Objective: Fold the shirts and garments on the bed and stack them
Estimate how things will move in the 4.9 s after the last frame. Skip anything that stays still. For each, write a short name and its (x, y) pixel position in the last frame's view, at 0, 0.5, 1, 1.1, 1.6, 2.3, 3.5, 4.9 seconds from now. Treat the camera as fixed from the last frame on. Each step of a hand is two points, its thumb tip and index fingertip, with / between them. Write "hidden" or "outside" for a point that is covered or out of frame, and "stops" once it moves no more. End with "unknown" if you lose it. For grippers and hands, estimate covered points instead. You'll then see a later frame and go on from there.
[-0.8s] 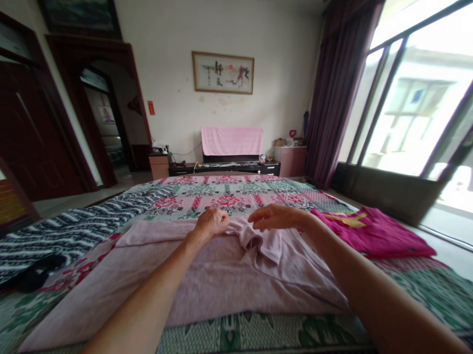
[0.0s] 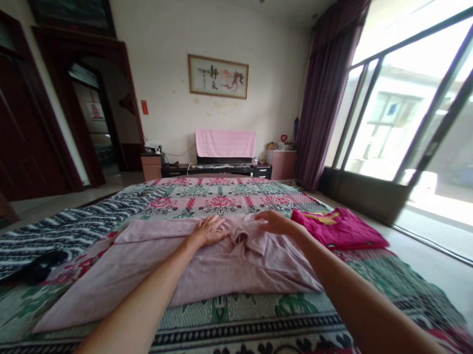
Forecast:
pale pink shirt: (203, 260) (194, 264) (192, 264) (192, 263) (192, 261) (198, 258) (195, 257) (192, 255)
left hand: (229, 232)/(225, 221) (237, 239)/(239, 233) (227, 237)/(238, 232) (227, 235)/(237, 230) (230, 230)/(237, 225) (241, 239)/(242, 233) (228, 239)/(234, 229) (238, 241)/(241, 236)
right hand: (262, 228)/(253, 222) (251, 252)/(249, 246) (265, 240)/(255, 240) (267, 238)/(257, 237) (250, 244)/(245, 232) (251, 223)/(246, 224) (263, 231)/(263, 238) (262, 249)/(270, 254)

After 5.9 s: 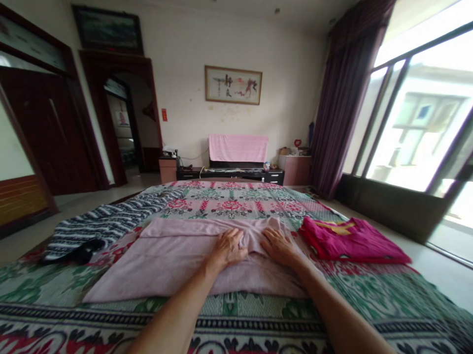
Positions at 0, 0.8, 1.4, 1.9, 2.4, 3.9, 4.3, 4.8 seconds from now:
pale pink shirt: (207, 256) (216, 256) (216, 256) (215, 254) (214, 256) (216, 252) (235, 255) (243, 255)
left hand: (243, 247)/(245, 236) (206, 231)/(205, 231) (155, 235)/(153, 237) (147, 235)/(138, 238) (136, 253)/(120, 259) (133, 254)/(136, 253) (174, 257)/(174, 258) (183, 262)/(183, 264)
right hand: (261, 241)/(261, 233) (261, 241)/(261, 232) (262, 241)/(261, 232) (263, 242)/(261, 233) (260, 236)/(260, 227) (157, 221)/(159, 225) (189, 219)/(188, 222) (201, 230)/(203, 215)

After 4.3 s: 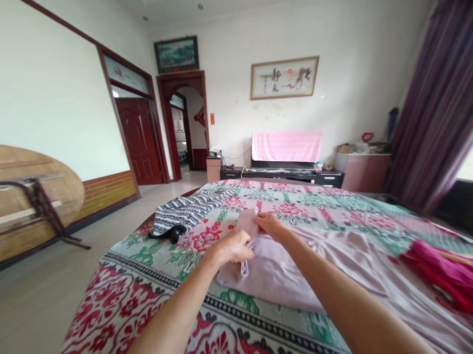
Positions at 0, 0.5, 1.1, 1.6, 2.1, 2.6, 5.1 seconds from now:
pale pink shirt: (314, 270) (322, 272) (329, 274) (327, 273) (324, 273) (324, 274) (318, 274)
left hand: (248, 256)/(247, 256) (255, 263)/(254, 264) (269, 263)/(265, 263) (258, 242)/(257, 231) (259, 251)/(251, 233) (263, 237)/(258, 223) (269, 242)/(257, 225)
right hand: (252, 220)/(251, 222) (265, 233)/(264, 216) (275, 228)/(268, 219) (276, 231)/(268, 223) (277, 233)/(271, 225) (276, 234)/(268, 231) unknown

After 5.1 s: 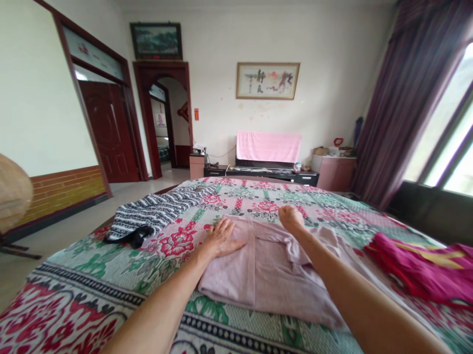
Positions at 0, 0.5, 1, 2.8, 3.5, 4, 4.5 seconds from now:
pale pink shirt: (292, 270) (288, 270) (288, 270) (288, 267) (308, 271) (312, 274) (313, 275)
left hand: (245, 241)/(235, 223) (244, 240)/(234, 223) (231, 230)/(228, 217) (216, 266)/(207, 263) (298, 259)/(295, 258) (308, 275)/(308, 275) (315, 270)/(309, 278)

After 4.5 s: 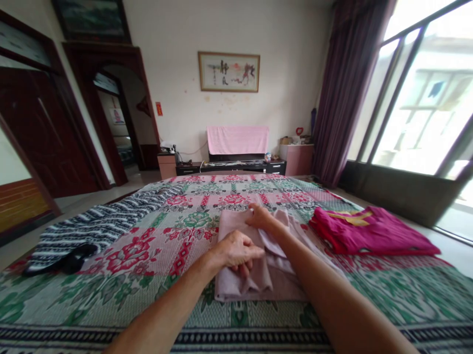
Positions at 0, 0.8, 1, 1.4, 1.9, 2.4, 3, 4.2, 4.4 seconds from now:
pale pink shirt: (266, 256) (263, 255) (262, 254) (262, 254) (249, 250) (233, 245) (232, 247) (238, 246) (238, 246)
left hand: (263, 251)/(259, 260) (228, 241)/(219, 250) (232, 245)/(217, 255) (236, 255)/(216, 258) (221, 246)/(211, 245) (199, 238)/(195, 237) (200, 231)/(205, 229) stops
right hand: (249, 221)/(247, 207) (253, 221)/(248, 217) (254, 220)/(248, 214) (254, 221)/(249, 210) (249, 217)/(248, 217) (240, 211)/(239, 203) (237, 236)/(223, 237) stops

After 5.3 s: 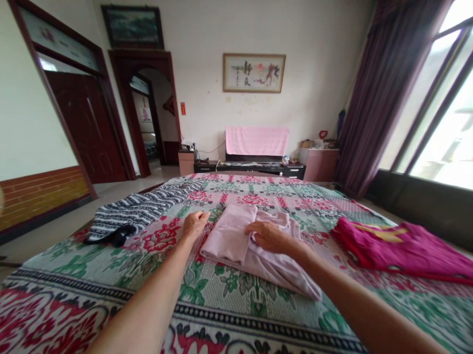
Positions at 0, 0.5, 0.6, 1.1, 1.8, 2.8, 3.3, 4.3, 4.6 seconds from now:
left hand: (208, 213)/(206, 223) (187, 216)/(184, 227) (178, 213)/(174, 227) (74, 225)/(101, 216) (209, 236)/(208, 236) (208, 238)/(208, 237) (221, 243)/(224, 236) (227, 246)/(229, 237) (227, 247)/(230, 237)
right hand: (256, 236)/(243, 235) (243, 252)/(235, 250) (244, 251)/(235, 250) (244, 250)/(236, 248) (244, 252)/(237, 249) (248, 257)/(237, 255) (246, 262)/(233, 259) (279, 213)/(275, 213) (277, 214)/(277, 219)

